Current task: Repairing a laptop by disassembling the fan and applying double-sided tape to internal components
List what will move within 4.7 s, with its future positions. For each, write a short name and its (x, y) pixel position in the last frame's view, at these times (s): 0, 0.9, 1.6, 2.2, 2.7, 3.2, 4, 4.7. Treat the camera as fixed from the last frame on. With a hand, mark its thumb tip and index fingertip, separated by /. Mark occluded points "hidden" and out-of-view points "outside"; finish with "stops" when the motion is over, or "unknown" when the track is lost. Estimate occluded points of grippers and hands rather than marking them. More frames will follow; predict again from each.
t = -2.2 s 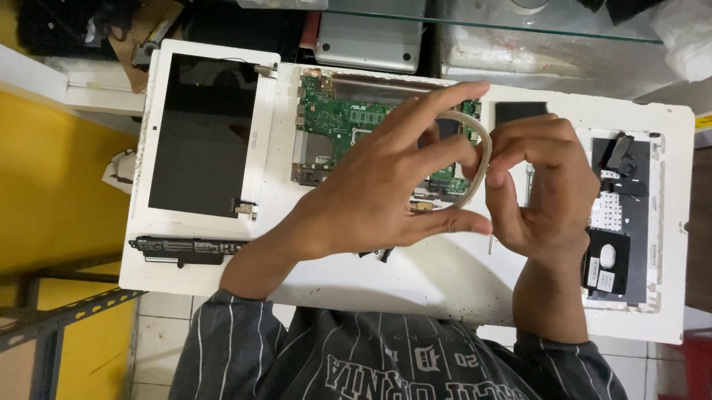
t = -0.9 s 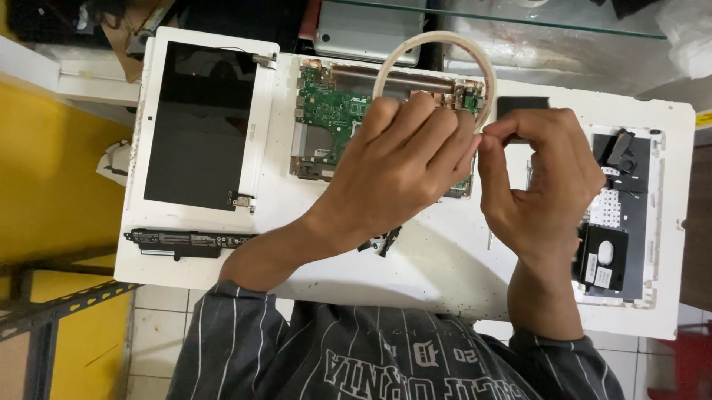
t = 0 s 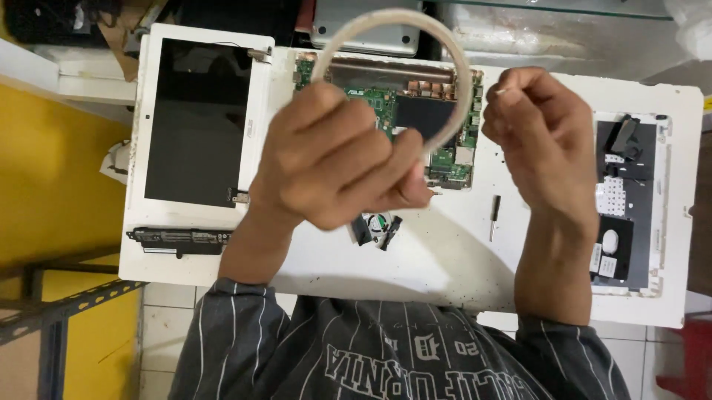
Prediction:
roll of double-sided tape: (392, 87) (523, 170) (494, 276) (481, 272) stops
small piece of double-sided tape: (501, 92) (630, 170) (560, 219) (438, 227) (423, 202) (425, 192) (412, 194) (410, 193)
left hand: (420, 168)/(411, 142) (507, 201)/(511, 201) (469, 278)/(475, 278) (442, 235)/(438, 222) (418, 203)/(419, 196) (418, 192)/(421, 187) (404, 196)/(407, 188) (406, 194)/(407, 190)
right hand: (500, 101)/(493, 110) (640, 170)/(651, 169) (561, 226)/(589, 214) (436, 236)/(453, 222) (424, 204)/(443, 192) (427, 195)/(429, 192) (415, 198)/(415, 196) (412, 196)/(410, 196)

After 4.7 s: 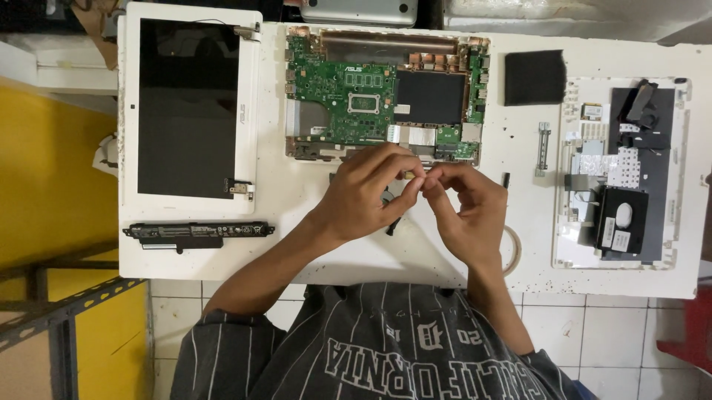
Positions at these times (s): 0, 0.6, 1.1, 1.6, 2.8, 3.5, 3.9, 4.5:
small piece of double-sided tape: (425, 176) (438, 173) (448, 171) (419, 214) (469, 208) (500, 208) (503, 220) (504, 215)
left hand: (421, 177)/(422, 173) (429, 195)/(434, 178) (373, 235)/(381, 243) (311, 296)/(314, 300) (471, 219)/(470, 209) (491, 219)/(496, 204) (492, 226)/(499, 218) (495, 224)/(500, 217)
right hand: (427, 178)/(424, 179) (429, 192)/(415, 194) (459, 174)/(451, 171) (429, 216)/(421, 210) (470, 204)/(471, 197) (499, 208)/(496, 196) (505, 218)/(498, 206) (512, 211)/(504, 205)

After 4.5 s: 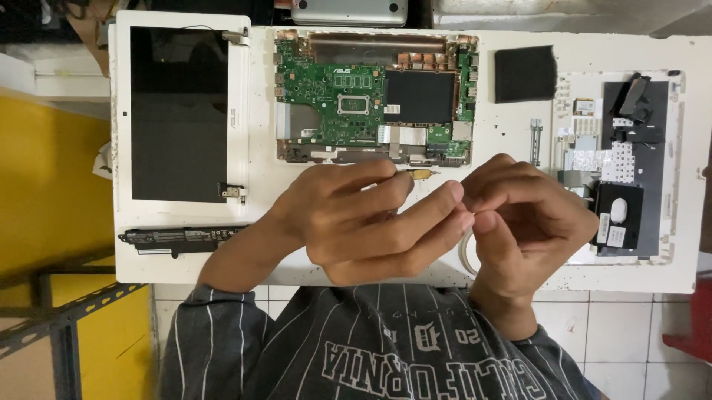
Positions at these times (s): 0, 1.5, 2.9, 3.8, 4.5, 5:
small piece of double-sided tape: (471, 214) (467, 190) (450, 183) (456, 178) (467, 178) (454, 171)
left hand: (460, 224)/(463, 217) (459, 189)/(461, 187) (451, 181)/(439, 189) (456, 185)/(445, 172) (461, 178)/(455, 166) (450, 185)/(449, 173)
right hand: (478, 210)/(475, 203) (474, 180)/(470, 180) (457, 179)/(456, 179) (460, 176)/(458, 173) (470, 166)/(469, 170) (465, 163)/(465, 170)

